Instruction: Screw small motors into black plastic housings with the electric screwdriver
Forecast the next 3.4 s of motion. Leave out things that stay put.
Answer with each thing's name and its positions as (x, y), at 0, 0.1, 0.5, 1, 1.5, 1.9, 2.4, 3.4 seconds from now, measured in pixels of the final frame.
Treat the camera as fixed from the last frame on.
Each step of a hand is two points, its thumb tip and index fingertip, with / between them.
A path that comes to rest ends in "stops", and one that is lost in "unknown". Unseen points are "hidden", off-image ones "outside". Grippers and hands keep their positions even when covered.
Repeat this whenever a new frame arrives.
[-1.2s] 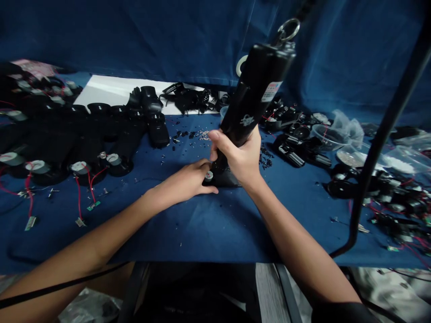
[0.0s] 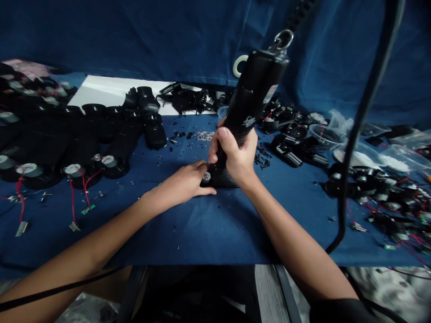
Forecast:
black corded electric screwdriver: (246, 108) (246, 107) (249, 113) (295, 130) (299, 169) (284, 175) (264, 184) (271, 182)
long black plastic housing with motor: (220, 179) (220, 179) (222, 178) (222, 180) (220, 181) (200, 165) (220, 161) (228, 168)
left hand: (217, 192)/(215, 169) (217, 192)/(214, 170) (216, 192)/(214, 171) (217, 191)/(215, 173) (208, 194)/(215, 171) (190, 183)/(193, 156) (209, 175)/(201, 140) (213, 167)/(204, 140)
right hand: (217, 127)/(219, 127) (216, 127)/(218, 127) (212, 153)/(211, 152) (227, 167)/(219, 166) (272, 166)/(264, 178) (264, 172)/(262, 189) (252, 184)/(257, 183) (244, 195)/(239, 187)

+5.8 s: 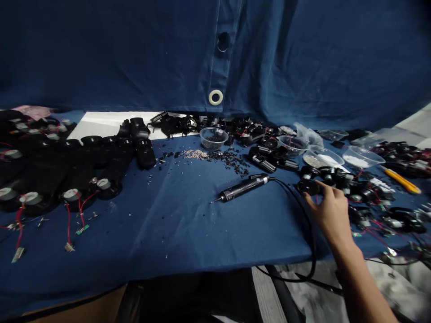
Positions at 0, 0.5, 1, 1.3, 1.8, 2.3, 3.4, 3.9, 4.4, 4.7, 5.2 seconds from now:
small motor with round black base and red wire: hidden hidden hidden (319, 162) (344, 161) (386, 163) (268, 205) (268, 204) (270, 204) stops
right hand: (303, 193)/(314, 182) (303, 188)/(316, 179) (303, 171)/(311, 174) (308, 164)/(315, 165) (332, 161)/(340, 158) (368, 168)/(386, 159) (334, 211)/(325, 200) (331, 227)/(329, 220) (337, 226)/(332, 218) (343, 229)/(337, 219) (341, 230)/(338, 224)

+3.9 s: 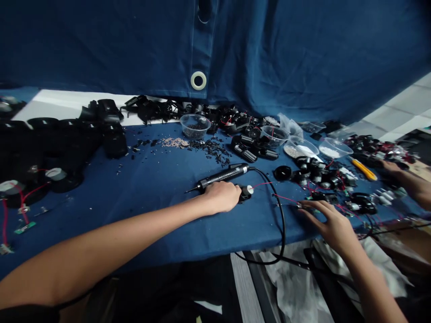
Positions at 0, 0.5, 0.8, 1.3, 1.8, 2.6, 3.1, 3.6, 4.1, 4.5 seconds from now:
left hand: (237, 192)/(232, 200) (299, 186)/(289, 185) (290, 199)/(288, 202) (292, 199)/(290, 202) (293, 203)/(292, 204) (298, 203)/(297, 207) (303, 207)/(299, 208) (308, 206)/(302, 208) (301, 199)/(300, 204) (321, 199)/(315, 200)
right hand: (300, 212)/(299, 205) (305, 211)/(302, 204) (310, 213)/(306, 204) (308, 214)/(307, 209) (310, 215)/(308, 207) (310, 210)/(307, 209) (309, 212)/(307, 211) (307, 212)/(306, 210) (311, 214)/(308, 212) (317, 215)/(316, 214)

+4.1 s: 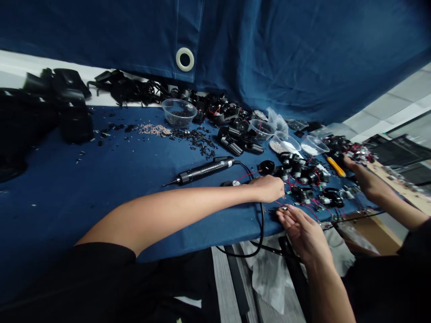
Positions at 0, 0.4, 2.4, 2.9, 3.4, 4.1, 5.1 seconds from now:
small motor with round black base and red wire: (231, 184) (231, 184) (231, 184) (231, 184) (231, 184) (138, 152) (152, 158)
left hand: (282, 194)/(280, 198) (302, 195)/(295, 196) unknown

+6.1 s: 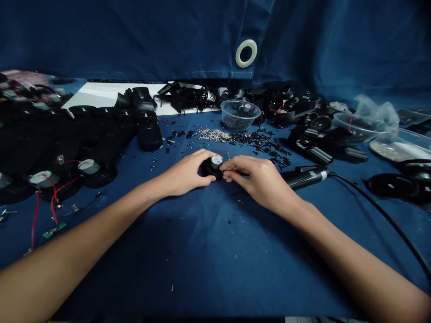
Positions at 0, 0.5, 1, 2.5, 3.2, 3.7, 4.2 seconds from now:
black corded electric screwdriver: (295, 182) (295, 182) (295, 182) (295, 182) (295, 182) (287, 184) (336, 166)
left hand: (214, 177)/(221, 162) (214, 177)/(221, 164) (214, 177)/(221, 165) (214, 177)/(225, 160) (196, 131)/(202, 130) (201, 135)/(199, 139) (202, 126)/(203, 130)
right hand: (228, 173)/(221, 173) (225, 172)/(219, 175) (224, 173)/(220, 175) (226, 178)/(219, 178) (280, 154)/(292, 151) (276, 169)/(327, 166) (326, 157)/(377, 166)

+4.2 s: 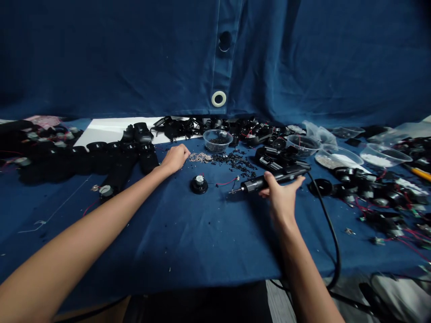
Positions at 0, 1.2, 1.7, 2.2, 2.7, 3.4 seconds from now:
black corded electric screwdriver: (273, 178) (259, 169) (256, 171) (250, 187) (256, 197) (249, 195)
left hand: (188, 154)/(190, 157) (206, 181)/(208, 182) (206, 182)/(208, 184) (227, 211)/(224, 186) (214, 187)/(216, 189) (198, 185)/(199, 187)
right hand: (265, 173)/(300, 176) (260, 164)/(263, 167) (257, 164)/(259, 169) (252, 177)/(254, 186) (250, 188)/(276, 184) (201, 192)/(197, 189)

